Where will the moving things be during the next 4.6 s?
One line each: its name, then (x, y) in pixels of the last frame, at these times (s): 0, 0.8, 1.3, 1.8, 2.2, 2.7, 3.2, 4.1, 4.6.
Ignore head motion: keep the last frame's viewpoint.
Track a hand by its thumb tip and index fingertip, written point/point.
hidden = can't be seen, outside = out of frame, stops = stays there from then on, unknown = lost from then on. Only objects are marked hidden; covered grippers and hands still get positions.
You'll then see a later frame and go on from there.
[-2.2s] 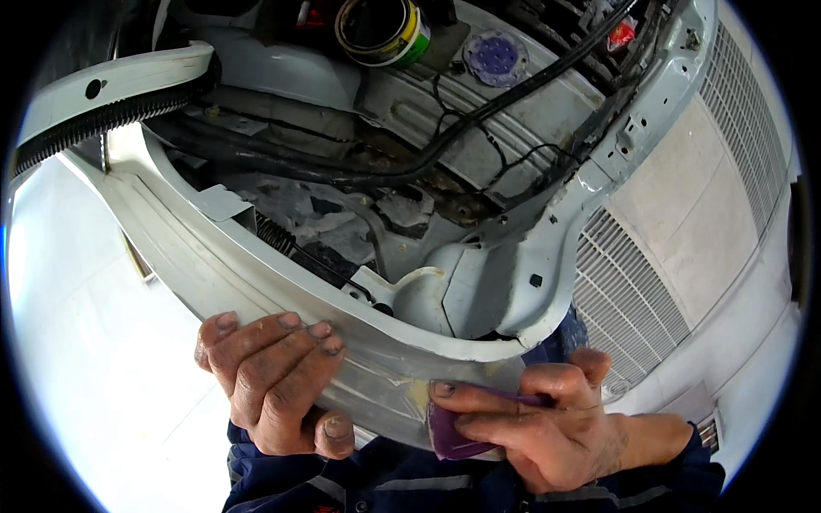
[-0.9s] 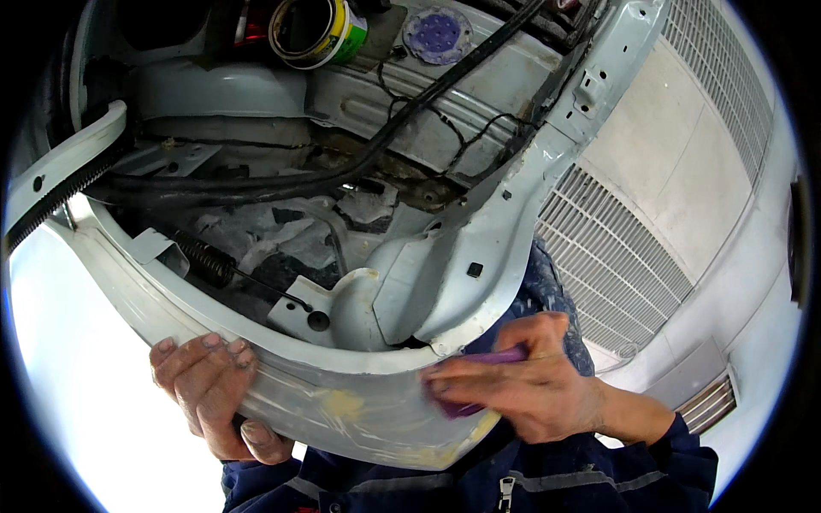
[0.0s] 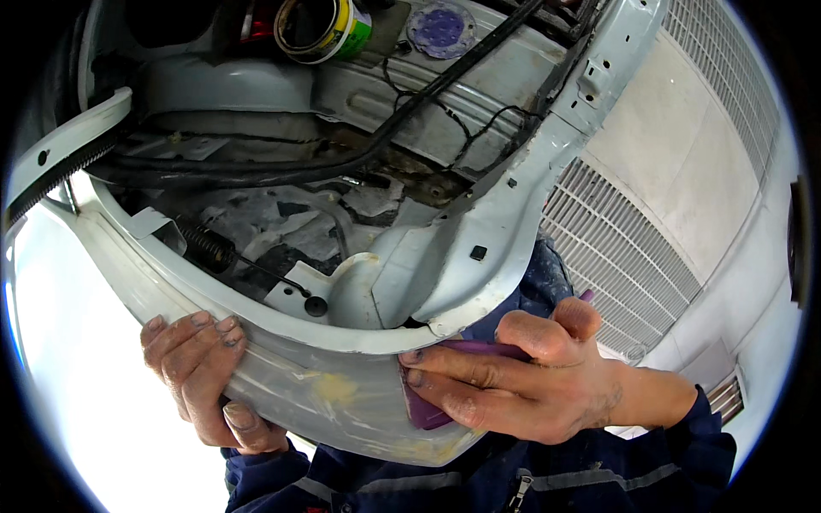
purple sandpaper: (443, 382) (474, 382) (478, 371) (458, 382) (475, 375) (467, 379) (493, 349) (447, 368) (453, 344)
left hand: (243, 418)/(233, 350) (231, 418)/(226, 360) (230, 418)/(226, 365) (232, 414)/(230, 364) (235, 416)/(230, 361) (225, 417)/(220, 357) (216, 403)/(206, 340) (218, 405)/(212, 345) (214, 403)/(206, 343)
right hand: (480, 398)/(455, 382) (497, 384)/(454, 371) (487, 386)/(445, 377) (473, 401)/(441, 392) (483, 393)/(454, 377) (498, 388)/(463, 373) (511, 365)/(473, 355) (475, 385)/(440, 374) (446, 357)/(434, 357)

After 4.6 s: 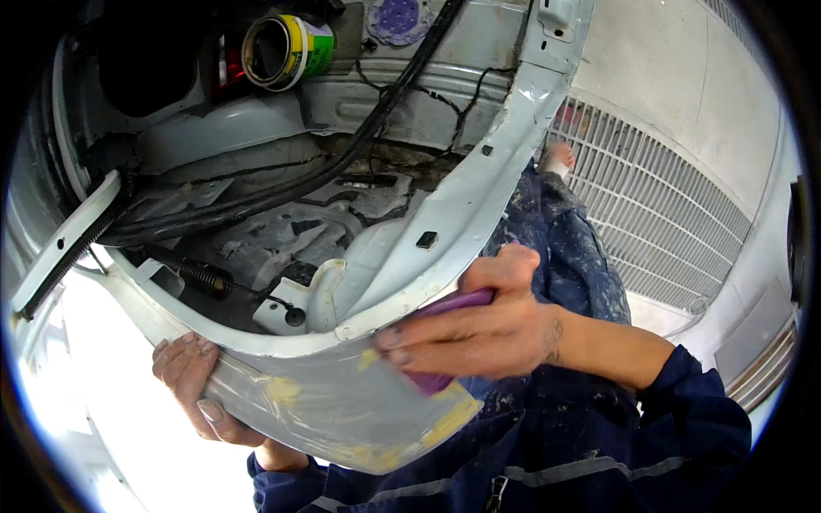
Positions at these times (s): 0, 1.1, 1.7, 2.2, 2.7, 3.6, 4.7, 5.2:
purple sandpaper: (434, 341) (449, 300) (438, 285) (408, 317) (454, 275) (465, 351) (437, 346) (420, 375)
left hand: (214, 407)/(211, 359) (220, 417)/(209, 353) (209, 396)/(211, 343) (210, 404)/(207, 346) (225, 415)/(204, 341) (221, 412)/(212, 350) (220, 414)/(222, 365) (222, 412)/(221, 363)
right hand: (432, 355)/(407, 358) (436, 316)/(416, 320) (435, 302)/(418, 301) (432, 319)/(412, 314) (443, 302)/(431, 294) (480, 339)/(441, 352) (450, 374)/(401, 359) (463, 388)/(406, 376)

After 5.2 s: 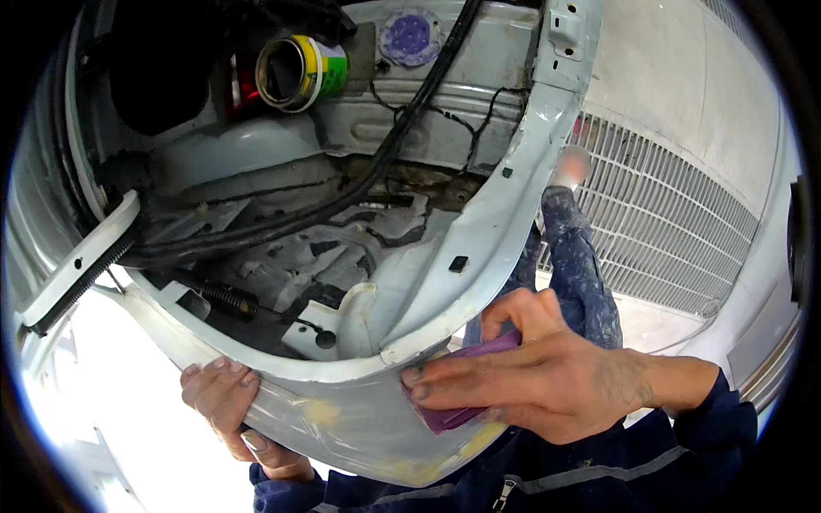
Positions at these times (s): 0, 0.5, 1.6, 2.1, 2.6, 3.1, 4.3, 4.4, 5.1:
purple sandpaper: (452, 391) (464, 405) (430, 433) (448, 426) (469, 410) (451, 417) (464, 475) (478, 464) (480, 488)
left hand: (253, 433)/(249, 385) (262, 439)/(260, 397) (267, 448)/(268, 406) (263, 440)/(266, 406) (261, 443)/(263, 402) (264, 447)/(257, 400) (250, 433)/(253, 386) stops
right hand: (492, 401)/(439, 393) (497, 434)/(425, 401) (502, 429)/(423, 413) (508, 421)/(433, 410) (503, 418)/(433, 397) (507, 415)/(452, 396) (525, 472)/(470, 454) (527, 470)/(471, 450) (536, 476)/(473, 474)

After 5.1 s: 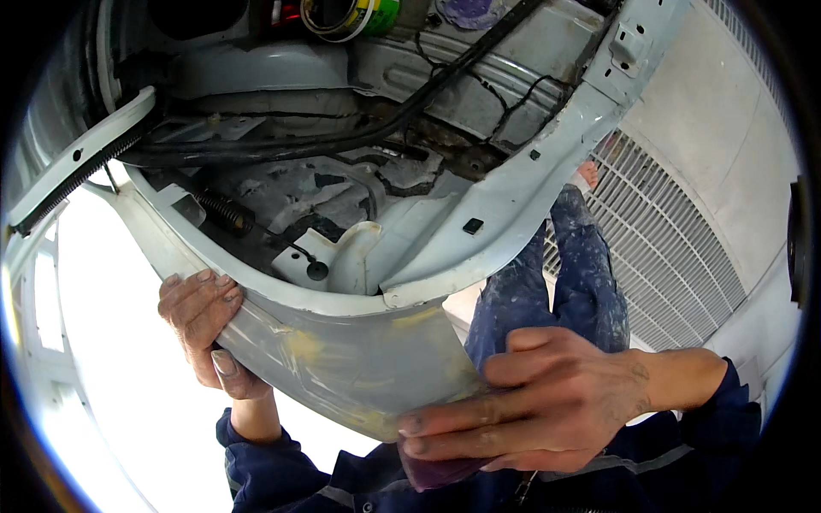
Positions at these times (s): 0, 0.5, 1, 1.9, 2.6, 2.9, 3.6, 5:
purple sandpaper: (439, 457) (448, 447) (453, 451) (550, 341) (635, 312) (629, 306) (620, 425) (529, 323)
left hand: (223, 357)/(237, 303) (223, 356)/(238, 302) (223, 359)/(237, 305) (221, 352)/(233, 301) (555, 435)/(583, 402) (584, 377)/(581, 328) (528, 468)/(564, 487) (350, 438)/(258, 366)
right hand: (494, 457)/(436, 441) (479, 471)/(425, 432) (503, 453)/(456, 422) (573, 371)/(554, 325) (607, 318)/(615, 277) (608, 316)/(617, 297) (610, 419)/(646, 332) (509, 320)/(497, 317)

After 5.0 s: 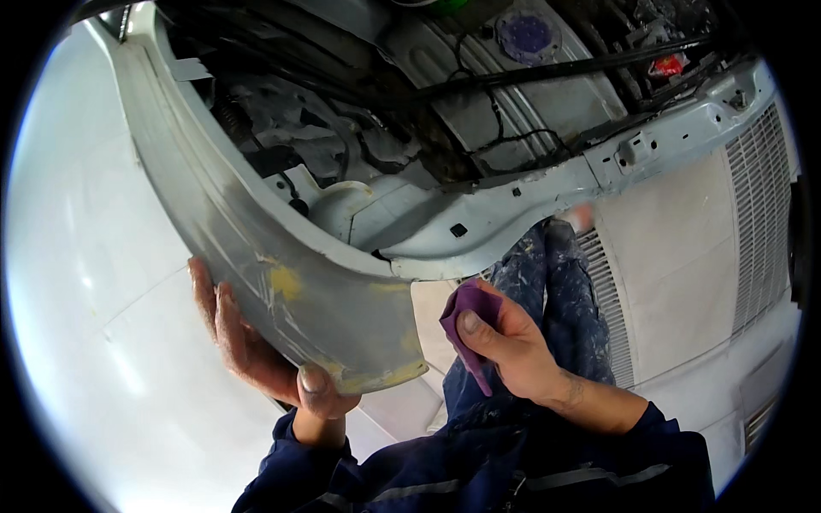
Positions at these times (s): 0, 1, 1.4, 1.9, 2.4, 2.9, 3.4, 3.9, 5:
purple sandpaper: (470, 323) (429, 331) (418, 306) (427, 331) (418, 328) (407, 303) (401, 325) (393, 318) (382, 309)
left hand: (308, 385)/(217, 287) (288, 383)/(204, 290) (282, 384)/(203, 292) (286, 387)/(202, 300) (285, 372)/(197, 297) (267, 380)/(190, 302) (307, 351)/(233, 349) (319, 344)/(247, 349) (324, 334)/(271, 333)
right hand: (457, 315)/(441, 309) (382, 344)/(382, 336) (385, 343)/(381, 323) (386, 338)/(391, 340) (376, 340)/(388, 349) (376, 316)/(371, 318) (361, 336)/(356, 336) (346, 337)/(357, 340) (359, 329)/(349, 330)

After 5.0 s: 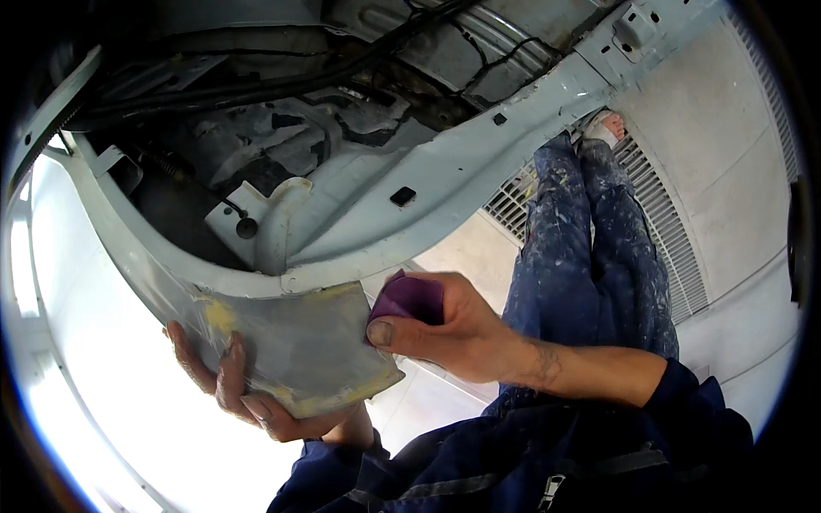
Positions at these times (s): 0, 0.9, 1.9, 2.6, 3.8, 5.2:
purple sandpaper: (408, 303) (432, 295) (528, 430) (550, 435) (559, 398) (532, 133)
left hand: (346, 348)/(264, 372) (334, 388)/(296, 344) (607, 493)/(523, 450) (590, 478)/(525, 429) (548, 477)/(464, 414) (558, 454)/(535, 391)
right hand: (379, 337)/(374, 337) (413, 288)/(399, 274) (500, 458)/(571, 398) (538, 459)/(584, 413) (549, 458)/(597, 419) (521, 125)/(546, 125)

